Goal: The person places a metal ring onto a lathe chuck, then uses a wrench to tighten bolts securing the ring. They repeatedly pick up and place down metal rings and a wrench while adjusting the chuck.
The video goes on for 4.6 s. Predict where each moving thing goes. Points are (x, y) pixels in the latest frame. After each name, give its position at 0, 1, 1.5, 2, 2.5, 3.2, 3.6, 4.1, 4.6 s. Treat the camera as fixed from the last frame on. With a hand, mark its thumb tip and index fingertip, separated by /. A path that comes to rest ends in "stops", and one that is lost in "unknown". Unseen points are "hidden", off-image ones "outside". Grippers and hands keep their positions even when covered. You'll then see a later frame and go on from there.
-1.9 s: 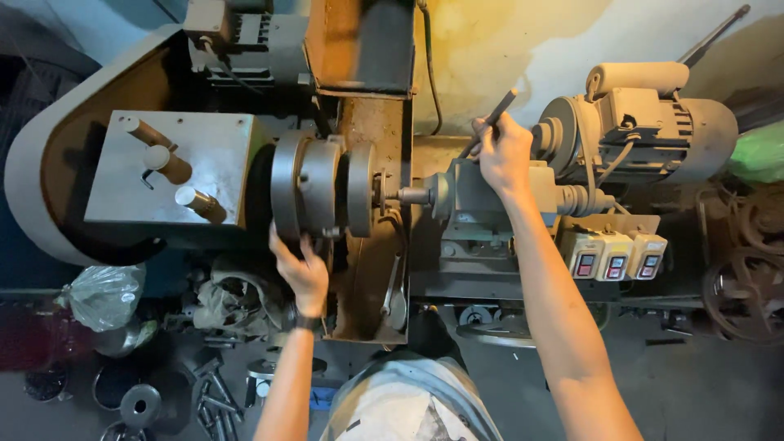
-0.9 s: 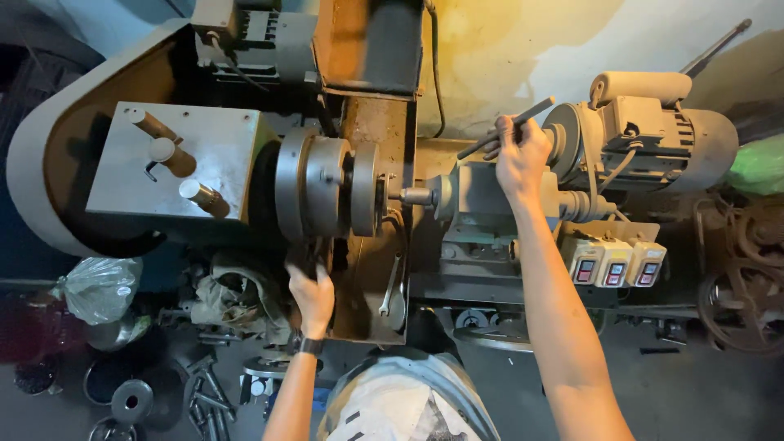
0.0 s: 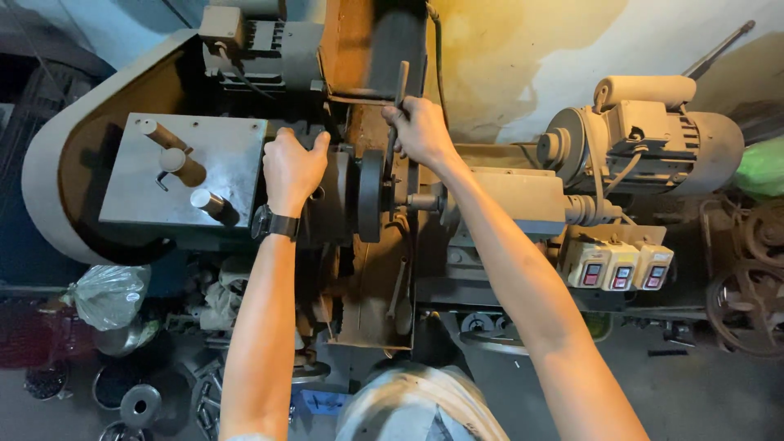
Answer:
round steel lathe chuck: (327, 195) (330, 192) (329, 188) (332, 183) stops
dark metal rod: (396, 118) (497, 129) (501, 128) (453, 250) (375, 303) stops
steel wrench: (397, 289) (397, 289) (397, 289) (397, 289) (392, 282) (411, 248) (404, 223) (401, 224) (410, 235)
left hand: (324, 136)/(292, 138) (322, 271)/(295, 262) (316, 157)/(291, 144) (307, 227)/(276, 212) (325, 122)/(304, 134) (319, 124)/(294, 124) (317, 127)/(290, 125) (318, 129)/(292, 128) (312, 179)/(291, 161)
right hand: (385, 108)/(394, 124) (489, 127)/(485, 127) (495, 124)/(491, 130) (459, 260)/(451, 259) (397, 271)/(395, 246) (413, 228)/(412, 218) (398, 211)/(397, 202) (400, 212)/(398, 207) (413, 226)/(413, 217)

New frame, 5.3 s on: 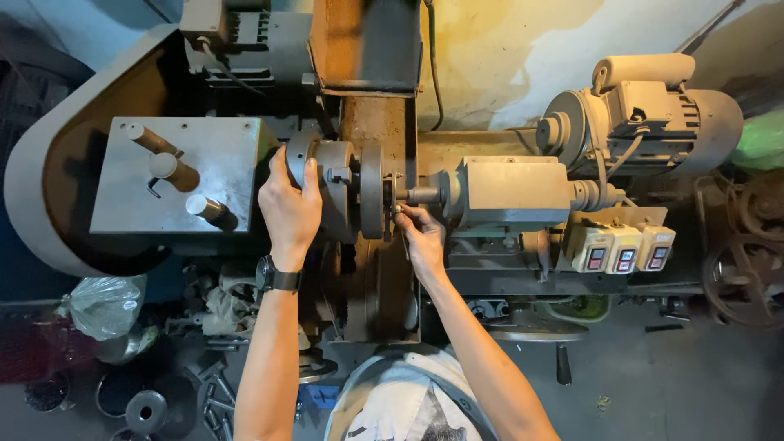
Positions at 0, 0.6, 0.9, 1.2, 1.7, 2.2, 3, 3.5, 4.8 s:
round steel lathe chuck: (330, 189) (327, 187) (322, 186) (321, 184) (321, 185) (320, 181) (318, 185) (320, 183) (288, 195)
dark metal rod: (379, 311) (379, 311) (379, 311) (379, 311) (379, 311) (379, 311) (367, 305) (399, 296) (364, 327)
steel wrench: (404, 233) (412, 232) (403, 227) (397, 227) (397, 227) (398, 246) (385, 270) stops
left hand: (309, 160)/(285, 146) (307, 193)/(283, 172) (303, 184)/(267, 158) (300, 163)/(277, 149) (299, 168)/(275, 152) (301, 132)/(276, 131) (298, 168)/(281, 148) (301, 131)/(279, 135) (183, 358)/(177, 355)
right hand: (399, 216)/(398, 207) (413, 221)/(412, 213) (405, 214)/(403, 205) (394, 215)/(392, 207) (392, 214)/(390, 205) (396, 242)/(403, 224) (375, 299)/(362, 294) (390, 307)/(388, 300) (361, 333)/(354, 328)

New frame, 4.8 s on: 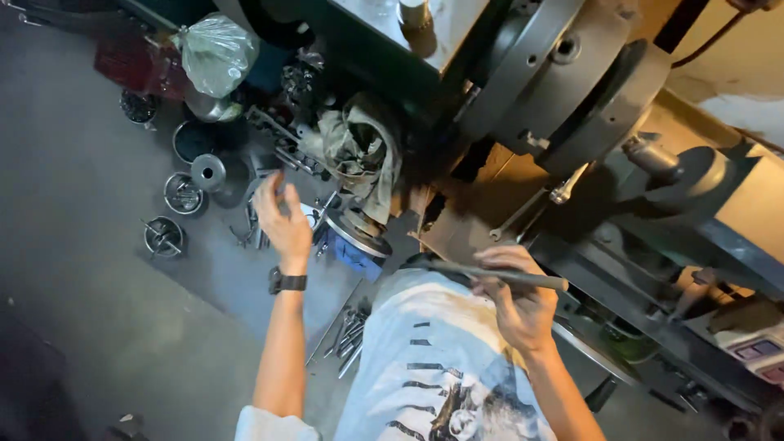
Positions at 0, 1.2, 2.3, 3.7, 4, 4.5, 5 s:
round steel lathe chuck: (566, 80) (566, 80) (566, 80) (566, 80) (529, 94) (537, 84) (582, 79)
dark metal rod: (500, 274) (435, 262) (446, 260) (533, 283) (547, 269) (509, 266) (515, 266)
small metal handwheel: (358, 234) (355, 243) (359, 241) (399, 263) (399, 263) (399, 263) (379, 251)
left hand: (298, 186)/(293, 180) (338, 239)/(339, 234) (346, 228)/(326, 216) (376, 202)/(368, 189) (561, 18)/outside (470, 143)/(454, 111) (553, 59)/(532, 10)
right hand: (481, 273)/(479, 264) (431, 268)/(429, 261) (439, 263)/(437, 256) (512, 278)/(510, 271) (533, 267)/(525, 266) (500, 266)/(496, 264) (506, 269)/(501, 265)

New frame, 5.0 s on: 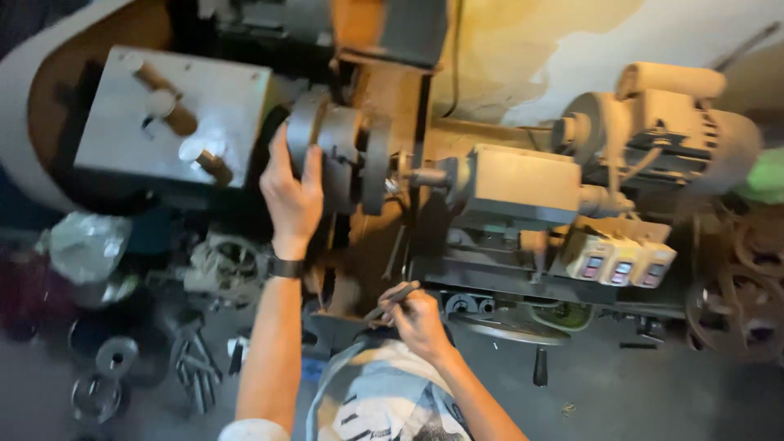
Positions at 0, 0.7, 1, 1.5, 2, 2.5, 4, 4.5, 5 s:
round steel lathe chuck: (339, 157) (327, 167) (327, 167) (327, 167) (319, 174) (316, 174) (343, 168) (311, 188) (312, 180)
dark metal rod: (391, 301) (355, 314) (358, 317) (376, 305) (386, 307) (379, 309) (350, 315) (382, 299) (380, 305)
small metal handwheel: (273, 352) (271, 349) (276, 351) (293, 359) (293, 359) (293, 359) (274, 351) (265, 387) (265, 387)
left hand: (318, 150)/(287, 125) (255, 335)/(224, 341) (258, 339)/(229, 340) (279, 305)/(259, 295) (299, 131)/(276, 130) (298, 208)/(265, 187) (255, 340)/(235, 351) (299, 157)/(273, 136) (293, 215)/(262, 198)
right hand: (389, 306)/(384, 305) (348, 316)/(341, 314) (348, 324)/(343, 321) (368, 312)/(363, 309) (380, 310)/(378, 311) (370, 314)/(371, 315) (342, 326)/(342, 323) (375, 303)/(374, 304) (375, 306)/(374, 307)

